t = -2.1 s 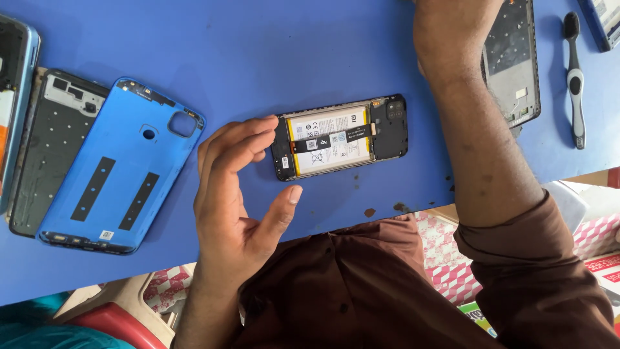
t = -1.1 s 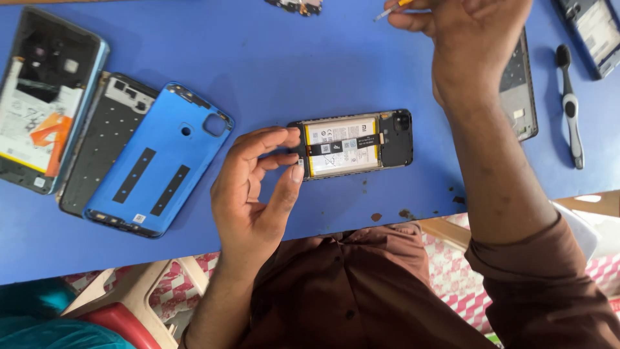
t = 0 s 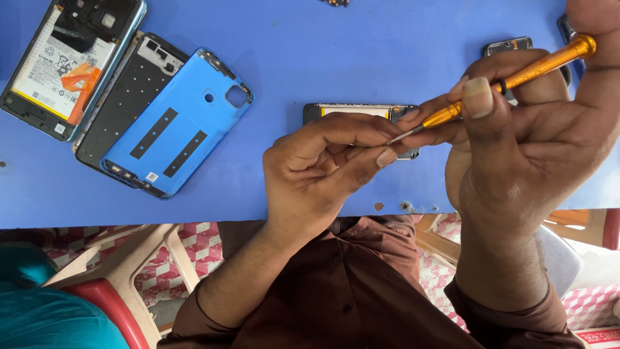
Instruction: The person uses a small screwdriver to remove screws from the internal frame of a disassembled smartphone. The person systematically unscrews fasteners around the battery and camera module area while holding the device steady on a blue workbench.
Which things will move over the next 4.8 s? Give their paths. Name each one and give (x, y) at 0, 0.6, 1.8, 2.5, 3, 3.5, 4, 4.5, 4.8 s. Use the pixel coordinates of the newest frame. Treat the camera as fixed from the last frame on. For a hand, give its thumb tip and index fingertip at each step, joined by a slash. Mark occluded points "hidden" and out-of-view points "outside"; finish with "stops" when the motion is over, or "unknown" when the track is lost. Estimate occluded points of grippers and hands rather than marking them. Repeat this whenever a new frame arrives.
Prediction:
orange precision screwdriver: (494, 90) (516, 108) (516, 152) (500, 143) (488, 128) (440, 89) (377, 58) (359, 64) (356, 67)
left hand: (382, 157)/(380, 144) (384, 154)/(384, 146) (393, 167)/(395, 157) (402, 161)/(398, 158) (421, 186)/(406, 151) (297, 157)/(278, 133) (312, 162)/(301, 132) (309, 153)/(303, 135) (307, 153)/(300, 132)
right hand: (473, 83)/(576, 4) (481, 109)/(457, 139) (488, 155)/(466, 147) (480, 147)/(570, 117) (467, 131)/(488, 110) (426, 96)/(416, 107) (359, 61)/(396, 21) (344, 60)/(360, 59) (341, 62)/(359, 55)

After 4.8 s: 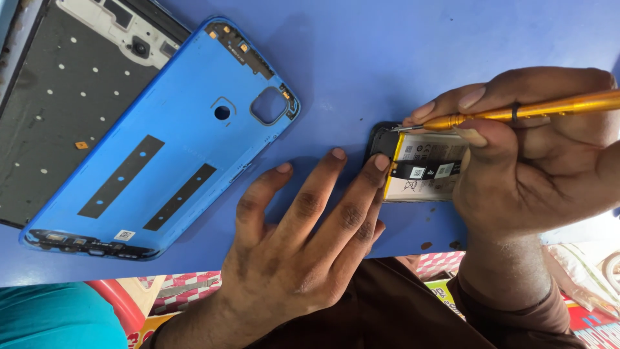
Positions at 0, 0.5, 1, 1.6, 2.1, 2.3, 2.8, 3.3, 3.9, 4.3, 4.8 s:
orange precision screwdriver: (515, 112) (508, 119) (509, 125) (498, 142) (521, 134) (523, 127) (520, 118) (523, 103) (523, 111) (521, 115) (577, 152)
left hand: (375, 216)/(367, 179) (376, 216)/(364, 180) (374, 218)/(364, 180) (375, 218)/(363, 178) (376, 218)/(360, 183) (376, 221)/(364, 185) (378, 220)/(365, 185) (381, 222)/(370, 183) (384, 222)/(372, 183) (385, 224)/(374, 181) (404, 194)/(382, 157)
right hand: (490, 96)/(524, 83) (485, 99)/(523, 96) (479, 118)/(509, 99) (460, 138)/(468, 124) (493, 117)/(546, 106) (493, 114)/(564, 99) (494, 101)/(545, 98) (495, 92)/(593, 58) (497, 105)/outside (496, 96)/outside (552, 145)/outside

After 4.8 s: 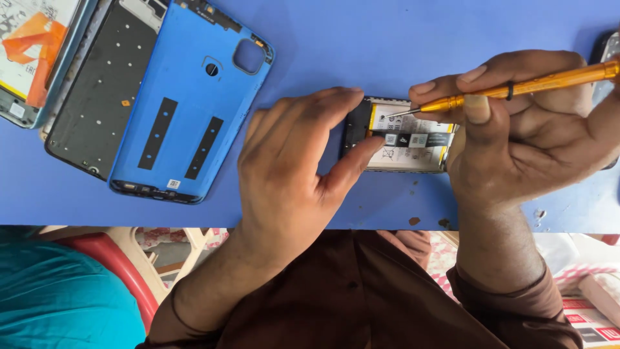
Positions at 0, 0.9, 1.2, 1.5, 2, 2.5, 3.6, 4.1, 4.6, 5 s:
orange precision screwdriver: (510, 90) (546, 94) (528, 98) (526, 93) (515, 91) (508, 100) (490, 115) (495, 102) (478, 85) (450, 58)
left hand: (378, 139)/(351, 94) (390, 134)/(385, 126) (389, 126)/(383, 121) (386, 125)/(379, 123) (382, 124)/(375, 122) (379, 121)/(372, 121) (371, 117)/(376, 116) (360, 140)/(360, 107) (357, 169)/(345, 138) (347, 170)/(337, 132)
right hand: (486, 83)/(562, 39) (528, 93)/(504, 79) (498, 73)/(594, 46) (489, 71)/(551, 54) (478, 80)/(478, 80) (467, 81)/(476, 85) (450, 98)/(480, 95) (464, 86)/(485, 84) (445, 82)/(483, 64) (441, 40)/outside

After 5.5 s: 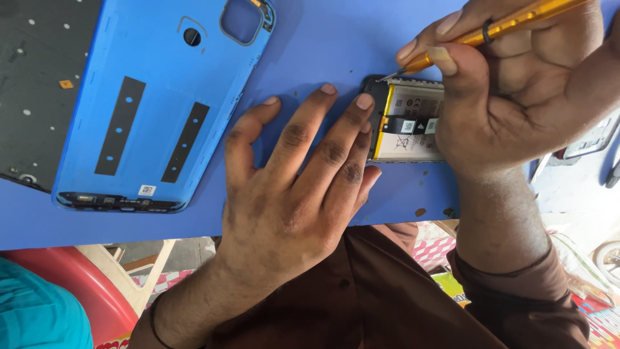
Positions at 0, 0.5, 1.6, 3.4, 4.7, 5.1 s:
orange precision screwdriver: (486, 32) (486, 35) (460, 78) (435, 102) outside (478, 31)
left hand: (375, 170)/(359, 133) (379, 173)/(357, 137) (376, 174)/(355, 138) (400, 189)/(385, 169) (404, 174)/(381, 144) (406, 174)/(379, 134)
right hand: (458, 22)/outside (455, 30)/outside (440, 61)/outside (455, 96)/(429, 85) (446, 5)/outside (462, 45)/(425, 30)

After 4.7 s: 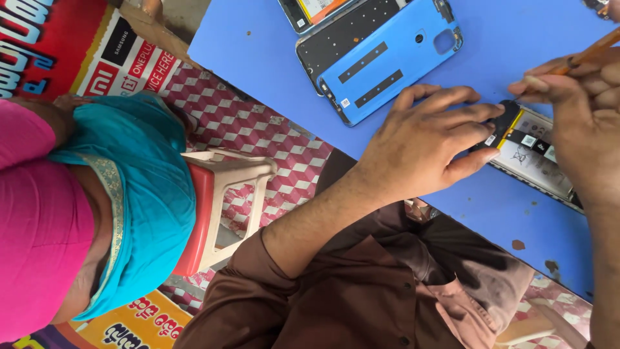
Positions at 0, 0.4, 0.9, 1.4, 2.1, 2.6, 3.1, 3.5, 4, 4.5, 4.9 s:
orange precision screwdriver: (572, 62) (562, 76) (570, 67) (585, 69) (583, 80) (584, 81) (572, 99) (541, 116) (599, 106) (531, 118) (541, 113)
left hand: (489, 157)/(481, 137) (490, 164)/(481, 136) (490, 165)/(481, 136) (492, 166)/(476, 136) (498, 171)/(491, 140) stops
right hand: (549, 72)/(537, 68) (552, 79)/(533, 73) (544, 73)/(528, 69) (545, 81)/(553, 72) (540, 90)/(594, 80) (544, 87)/(592, 78) (571, 122)/(590, 106) (601, 132)/(562, 107) (549, 115)/(562, 108) (546, 131)/(571, 131) (533, 124)/(551, 120)

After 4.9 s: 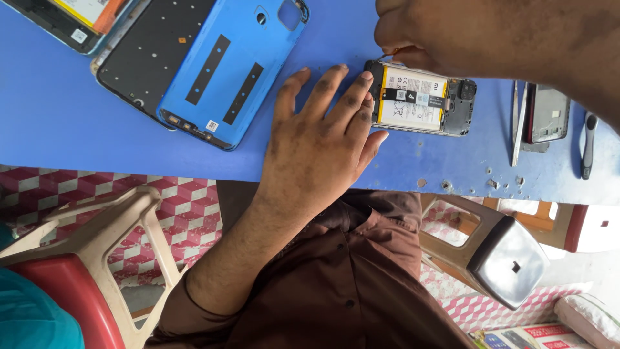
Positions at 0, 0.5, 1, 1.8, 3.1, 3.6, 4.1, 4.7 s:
orange precision screwdriver: (395, 50) (408, 54) hidden hidden (528, 148) (532, 144) (528, 143) (532, 137)
left hand: (384, 134)/(360, 107) (382, 139)/(358, 108) (380, 136)/(354, 109) (378, 137)/(351, 111) (373, 146)/(358, 119) stops
right hand: (393, 65)/(406, 54) (392, 75)/(392, 44) (396, 71)/(419, 55) (403, 61)/(408, 65) (523, 141)/(581, 141) (515, 137)/(574, 130) (508, 141)/(572, 128) (508, 139)/(537, 122)

